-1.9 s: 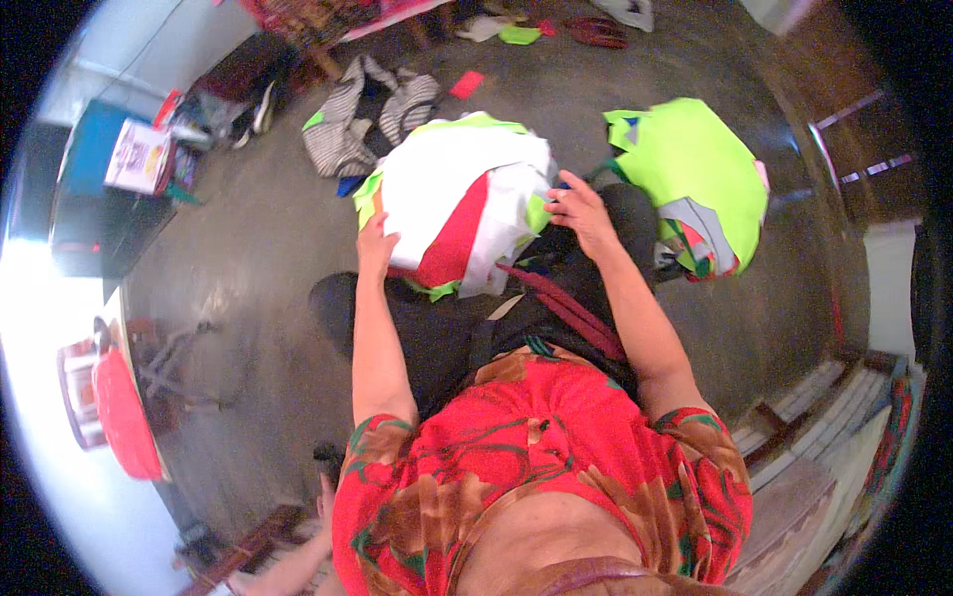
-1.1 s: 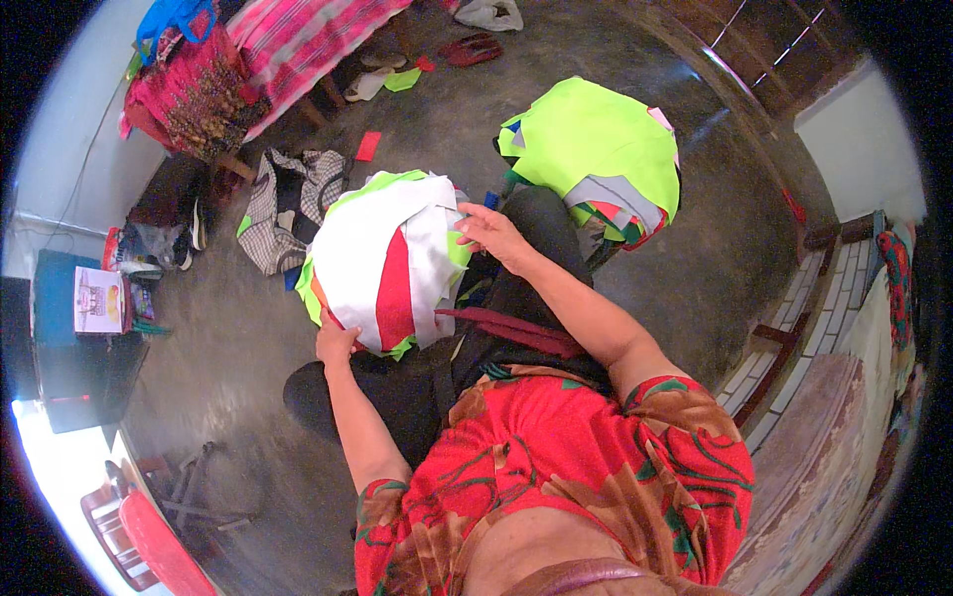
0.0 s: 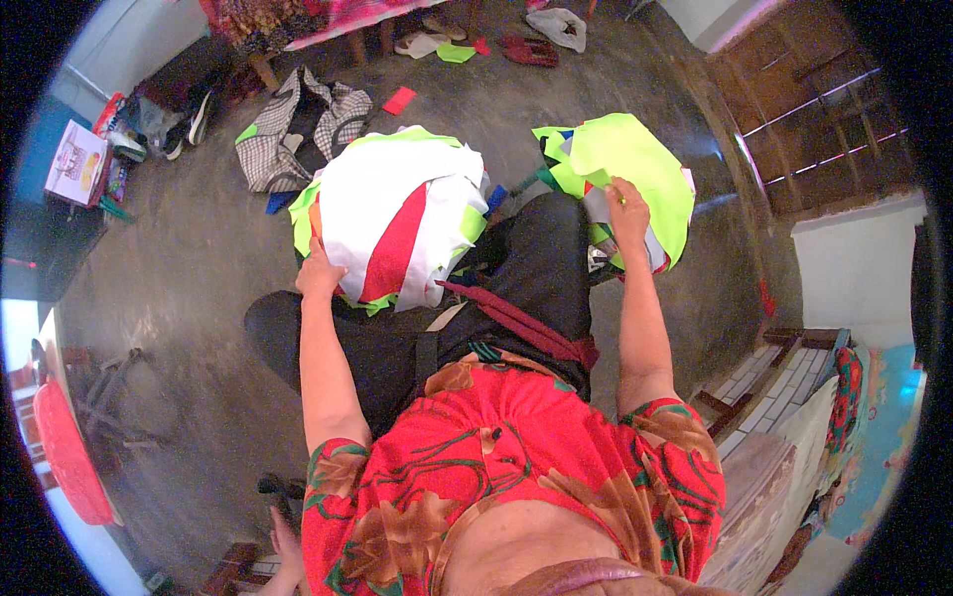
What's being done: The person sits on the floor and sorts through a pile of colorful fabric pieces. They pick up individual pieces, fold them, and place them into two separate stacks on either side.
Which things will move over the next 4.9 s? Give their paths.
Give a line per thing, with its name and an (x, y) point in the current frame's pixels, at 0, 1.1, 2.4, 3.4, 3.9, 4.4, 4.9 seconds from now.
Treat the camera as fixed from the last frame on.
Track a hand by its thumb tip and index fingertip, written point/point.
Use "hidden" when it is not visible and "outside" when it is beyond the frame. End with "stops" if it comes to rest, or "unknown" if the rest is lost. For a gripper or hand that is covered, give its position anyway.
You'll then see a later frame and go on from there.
lime green fabric piece: (608, 149) (406, 238) (406, 238) (406, 238) (406, 238) (406, 238) hidden
lime green fabric piece: hidden (612, 149) (612, 149) (627, 145) (614, 127) (408, 202) (414, 195)
left hand: (345, 272)/(313, 240) (349, 268)/(317, 239) (345, 270)/(313, 238) (343, 271)/(312, 238) (346, 270)/(312, 240) (351, 269)/(316, 237) (329, 231)/(333, 242)
right hand: (612, 186)/(614, 182) (464, 217)/(462, 207) (486, 201)/(482, 174) (602, 164)/(611, 152) (636, 125)/(628, 122) (436, 228)/(431, 224) (475, 191)/(476, 203)

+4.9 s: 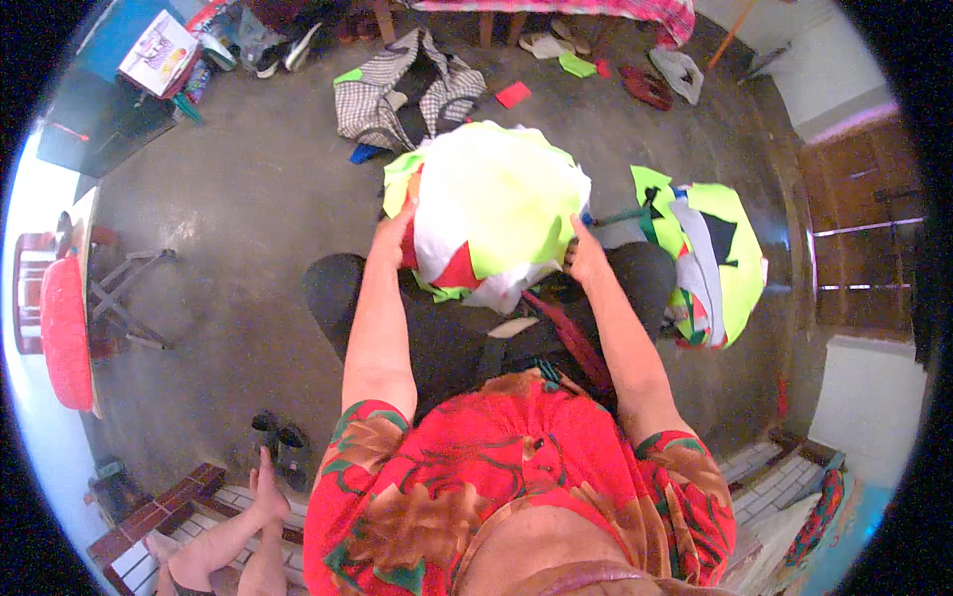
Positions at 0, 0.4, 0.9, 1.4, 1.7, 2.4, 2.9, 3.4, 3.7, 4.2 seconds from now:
white, red and lime fabric stack: (488, 209) (492, 208) (499, 136) (490, 130) (490, 126) (495, 78) (503, 85) stops
lime and gray fabric stack: (707, 259) (707, 259) (707, 259) (707, 259) (707, 259) (707, 259) (707, 259) (696, 269) (696, 268) (686, 221)
left hand: (423, 205)/(420, 215) (433, 206)/(429, 205) (435, 160)/(418, 166) (385, 153)/(382, 149) (426, 163)/(420, 156) (445, 187)/(433, 169) (428, 197)/(419, 178) (378, 233)/(368, 213) (372, 262)/(357, 248) (363, 273)/(349, 264)
right hand: (577, 217)/(570, 227) (560, 222)/(552, 225) (572, 161)/(584, 162) (523, 181)/(504, 205) (522, 160)/(499, 168) (523, 108)/(516, 118) (730, 206)/(747, 193) (733, 334)/(724, 328) (722, 329)/(722, 323) (701, 279)/(693, 269)

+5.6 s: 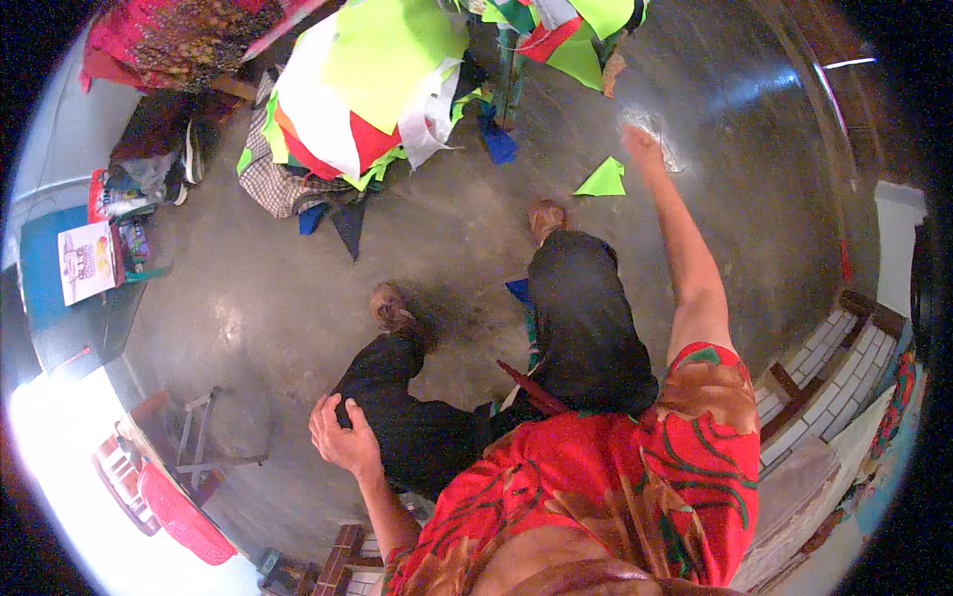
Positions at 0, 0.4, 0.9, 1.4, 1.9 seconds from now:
small lime triangular scrap: (603, 180) (605, 178) (603, 177) (542, 131) (480, 218)
small blue fabric scrap: (496, 137) (496, 137) (496, 137) (504, 159) (455, 208)
right hand: (616, 141)/(621, 126) (593, 214)/(579, 184) (586, 198)/(568, 183) (512, 151)/(502, 144) (483, 200)/(484, 193)

